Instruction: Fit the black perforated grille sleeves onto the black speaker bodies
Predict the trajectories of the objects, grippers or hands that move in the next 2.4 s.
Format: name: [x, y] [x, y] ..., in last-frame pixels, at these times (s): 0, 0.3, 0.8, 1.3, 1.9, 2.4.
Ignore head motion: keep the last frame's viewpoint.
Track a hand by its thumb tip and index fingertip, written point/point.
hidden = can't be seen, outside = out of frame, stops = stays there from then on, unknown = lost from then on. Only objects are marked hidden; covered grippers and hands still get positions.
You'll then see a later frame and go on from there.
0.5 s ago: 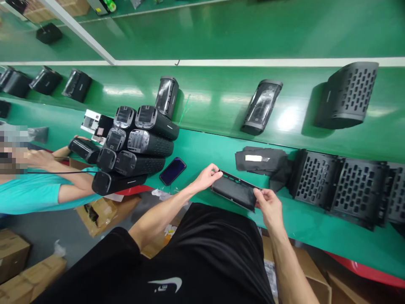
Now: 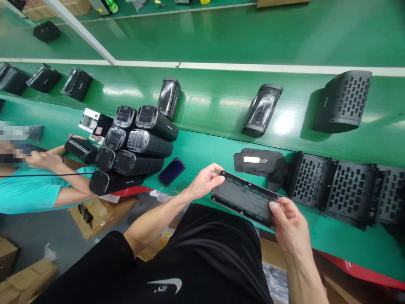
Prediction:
left hand: [227, 178]/[221, 175] [226, 179]/[222, 174] [225, 182]/[223, 174] [225, 183]/[223, 173] [223, 182]/[222, 172] [224, 188]/[225, 170]

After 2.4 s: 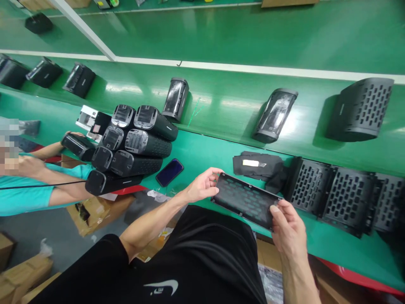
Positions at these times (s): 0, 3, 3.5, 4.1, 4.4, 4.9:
black perforated grille sleeve: [246, 201] [238, 169] [242, 169] [243, 167] [242, 165] [231, 157]
black speaker body: [275, 116] [240, 160] [244, 160] [244, 158] [244, 160] [229, 156]
left hand: [222, 193]/[223, 174] [230, 145]/[247, 136] [232, 147]/[248, 135] [237, 142]/[248, 138] [237, 142]/[248, 136] [225, 140]/[226, 128]
right hand: [271, 205]/[276, 204] [245, 160]/[281, 122] [250, 160]/[286, 123] [248, 155]/[285, 118] [247, 155]/[280, 121] [237, 182]/[296, 159]

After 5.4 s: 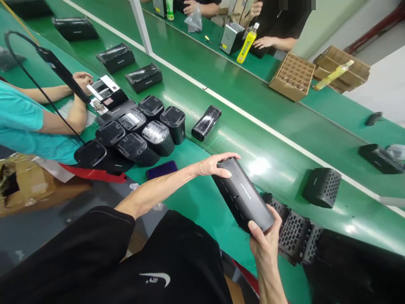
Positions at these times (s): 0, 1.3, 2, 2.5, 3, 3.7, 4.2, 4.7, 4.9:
black perforated grille sleeve: [228, 198] [225, 234] [221, 227] [222, 223] [254, 164] [295, 156] stops
black mesh fabric piece: [246, 214] [246, 214] [246, 214] [246, 214] [246, 214] [246, 214] [228, 214] [219, 208] [213, 197]
black speaker body: [244, 195] [229, 226] [219, 228] [221, 225] [252, 165] [291, 157] stops
left hand: [233, 175]/[242, 159] [203, 219]/[207, 203] [207, 206]/[204, 205] [207, 208]/[206, 202] [213, 152]/[212, 155] [225, 189]/[221, 191] [232, 210]/[226, 206] [232, 209]/[225, 203] [224, 188]/[217, 193]
right hand: [251, 218]/[266, 204] [240, 249]/[241, 231] [235, 231]/[229, 232] [233, 227]/[228, 232] [255, 182]/[249, 184] [240, 211]/[240, 218] [228, 221]/[226, 223] [266, 230]/[264, 238] [264, 235]/[265, 245]

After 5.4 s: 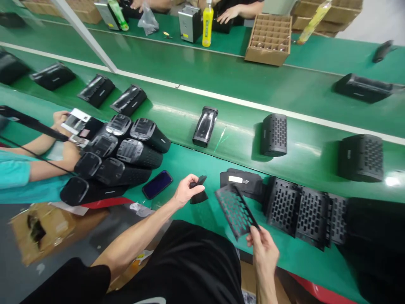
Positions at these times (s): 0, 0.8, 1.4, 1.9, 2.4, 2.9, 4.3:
black mesh fabric piece: [198, 190] [216, 203] [215, 202] [214, 201] [220, 206] [224, 211] [221, 211]
black perforated grille sleeve: [237, 210] [223, 205] [226, 204] [216, 203] [221, 208] [225, 212] [222, 213]
left hand: [206, 187]/[198, 184] [215, 187]/[216, 190] [205, 189]/[205, 190] [204, 191]/[203, 183] [207, 197]/[205, 189] [206, 200]/[207, 191] [207, 196]/[206, 193]
right hand: [251, 224]/[253, 224] [224, 207]/[219, 203] [224, 207]/[224, 210] [229, 205]/[235, 204] [237, 208]/[241, 208] [241, 212]/[246, 212] [239, 210]/[242, 212]

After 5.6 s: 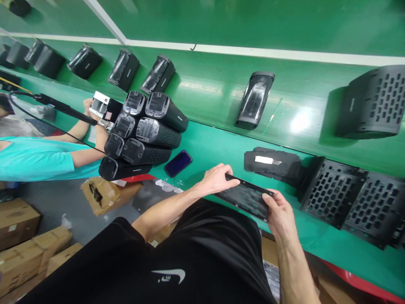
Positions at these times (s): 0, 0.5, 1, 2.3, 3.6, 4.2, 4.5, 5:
left hand: [240, 182]/[232, 177] [228, 179]/[223, 178] [224, 183]/[225, 180] [226, 190]/[226, 182] [226, 190]/[225, 181] [226, 189]/[225, 181] [225, 189]/[225, 181] [222, 176]/[224, 178]
right hand: [263, 193]/[265, 193] [266, 192]/[269, 192] [272, 199]/[275, 194] [271, 196]/[273, 193] [270, 193]/[272, 192] [269, 193]/[271, 192] [271, 192]/[272, 192] [274, 191]/[273, 189]

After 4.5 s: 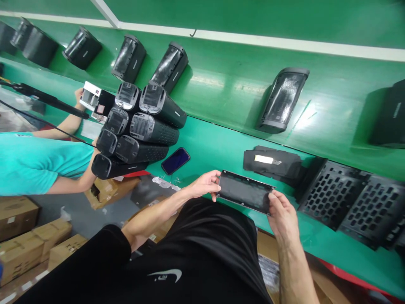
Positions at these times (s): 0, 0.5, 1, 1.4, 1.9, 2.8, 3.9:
black mesh fabric piece: [245, 192] [244, 190] [244, 192] [237, 178] [214, 149] hidden hidden
black perforated grille sleeve: [245, 192] [244, 190] [244, 192] [237, 178] [214, 149] [236, 149] [241, 150]
black speaker body: [283, 101] [283, 101] [283, 101] [283, 101] [268, 102] [249, 148] [254, 148]
left hand: [223, 190]/[223, 181] [220, 176]/[222, 178] [214, 163]/[222, 177] [239, 153]/[255, 178] [202, 133]/[229, 140] [225, 136]/[248, 135] [242, 137]/[242, 122]
right hand: [269, 194]/[270, 192] [272, 193]/[271, 190] [272, 188]/[269, 184] [272, 155]/[265, 156] [269, 108]/[281, 106] [247, 152]/[292, 117] unknown

